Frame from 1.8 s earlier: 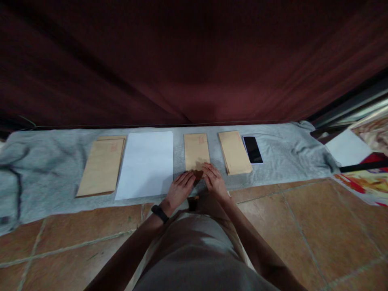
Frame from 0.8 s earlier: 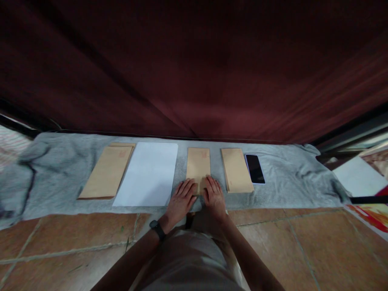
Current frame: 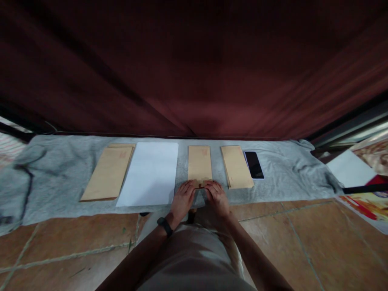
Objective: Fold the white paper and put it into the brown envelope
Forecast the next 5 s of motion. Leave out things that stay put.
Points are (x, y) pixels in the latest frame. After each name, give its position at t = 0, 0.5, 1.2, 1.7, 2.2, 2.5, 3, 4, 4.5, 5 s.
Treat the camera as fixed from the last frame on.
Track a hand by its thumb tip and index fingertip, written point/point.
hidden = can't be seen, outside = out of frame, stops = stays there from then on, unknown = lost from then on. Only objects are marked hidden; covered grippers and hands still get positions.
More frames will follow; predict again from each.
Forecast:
left hand: (194, 191)/(198, 188) (194, 189)/(196, 188) (194, 188)/(196, 187) (194, 188)/(196, 189) (200, 200)/(203, 191) (200, 203)/(201, 190) (200, 199)/(203, 187) (198, 183)/(195, 185) (198, 195)/(199, 198) (197, 205)/(202, 191)
right hand: (207, 191)/(202, 189) (208, 189)/(206, 187) (204, 201)/(198, 189) (202, 201)/(199, 189) (204, 202)/(201, 189) (206, 201)/(203, 188) (212, 184)/(212, 181) (207, 183)/(207, 178) (210, 182)/(209, 182) (211, 194)/(208, 185)

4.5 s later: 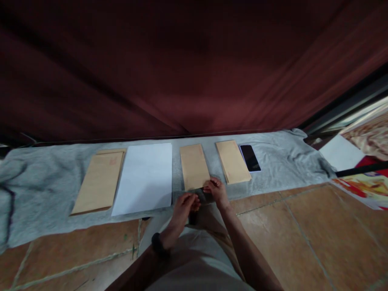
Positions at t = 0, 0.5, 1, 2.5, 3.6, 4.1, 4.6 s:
left hand: (196, 194)/(198, 197) (196, 205)/(200, 190) (196, 204)/(196, 190) (196, 203)/(196, 190) (200, 203)/(201, 190) (196, 205)/(194, 191) (196, 205)/(198, 190)
right hand: (207, 180)/(206, 180) (209, 192)/(206, 183) (205, 197)/(201, 185) (207, 200)/(203, 187) (206, 170)/(204, 161) (205, 202)/(200, 189) (200, 202)/(197, 189)

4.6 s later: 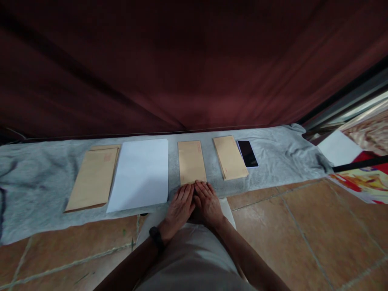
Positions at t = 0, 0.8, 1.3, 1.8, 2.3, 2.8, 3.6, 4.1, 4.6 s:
left hand: (193, 201)/(195, 186) (185, 185)/(183, 178) (198, 183)/(196, 182) (196, 185)/(193, 187) (188, 184)/(186, 182) (186, 190)/(188, 189) (194, 199)/(197, 187) (192, 199)/(192, 186) (192, 189)/(193, 186)
right hand: (196, 198)/(194, 185) (205, 195)/(201, 182) (205, 186)/(202, 174) unknown

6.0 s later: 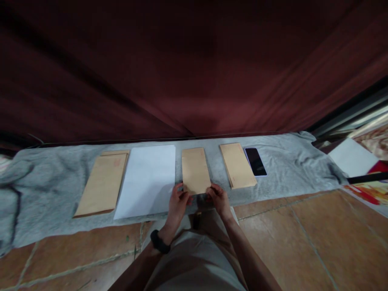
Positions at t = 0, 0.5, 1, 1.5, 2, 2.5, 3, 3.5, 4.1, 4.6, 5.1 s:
brown paper envelope: (196, 171) (196, 170) (196, 170) (197, 170) (196, 170) (196, 170) (197, 171) (197, 170) (197, 171) (196, 171) (211, 161)
left hand: (190, 192)/(184, 185) (187, 195)/(183, 187) (196, 210)/(204, 196) (196, 209)/(204, 195) (198, 209)/(201, 197) (195, 211)/(198, 195) (195, 210)/(193, 195) (197, 210)/(199, 196) (191, 199)/(188, 190) (193, 190)/(190, 187) (192, 184)/(193, 182)
right hand: (208, 189)/(207, 191) (210, 189)/(210, 186) (212, 190)/(211, 186) (213, 191)/(211, 187) (214, 192)/(211, 186) (204, 205)/(199, 193) (211, 206)/(207, 193) (203, 206)/(200, 194) (212, 205)/(209, 191) (211, 199)/(207, 189) (217, 185)/(211, 187)

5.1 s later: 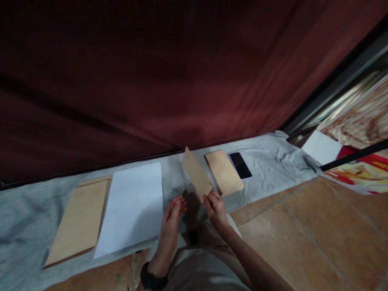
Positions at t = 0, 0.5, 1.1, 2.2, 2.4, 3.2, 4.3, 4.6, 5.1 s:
brown paper envelope: (196, 174) (186, 186) (187, 184) (187, 183) (187, 183) (187, 184) (168, 185) (181, 182) (184, 183)
left hand: (178, 201)/(181, 198) (192, 209)/(187, 202) (181, 207)/(176, 195) (193, 226)/(193, 209) (191, 227)/(189, 209) (190, 223)/(189, 209) (165, 201)/(163, 204) (177, 206)/(175, 209) (182, 208)/(179, 208)
right hand: (205, 197)/(200, 199) (198, 203)/(197, 206) (203, 199)/(203, 200) (202, 217)/(196, 206) (207, 214)/(202, 202) (205, 202)/(203, 200) (193, 198)/(189, 202) (190, 204)/(191, 207) (196, 199)/(198, 204)

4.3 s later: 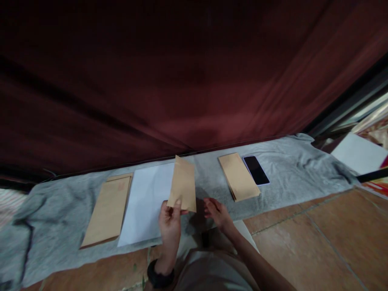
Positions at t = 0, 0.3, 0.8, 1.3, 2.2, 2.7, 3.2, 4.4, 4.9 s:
brown paper envelope: (183, 185) (195, 183) (198, 184) stops
left hand: (181, 201)/(178, 203) (191, 206)/(189, 209) (196, 208)/(192, 209) (195, 206)/(189, 203) (203, 218)/(204, 208) (200, 222)/(201, 209) (199, 224)/(197, 208) (194, 218)/(194, 208) (192, 207)/(193, 206)
right hand: (207, 200)/(202, 203) (204, 206)/(204, 209) (209, 202)/(212, 206) (214, 202)/(214, 196) (210, 219)/(205, 207) (213, 220)/(208, 207) (219, 222)/(213, 208) (217, 216)/(212, 202) (216, 215)/(210, 202)

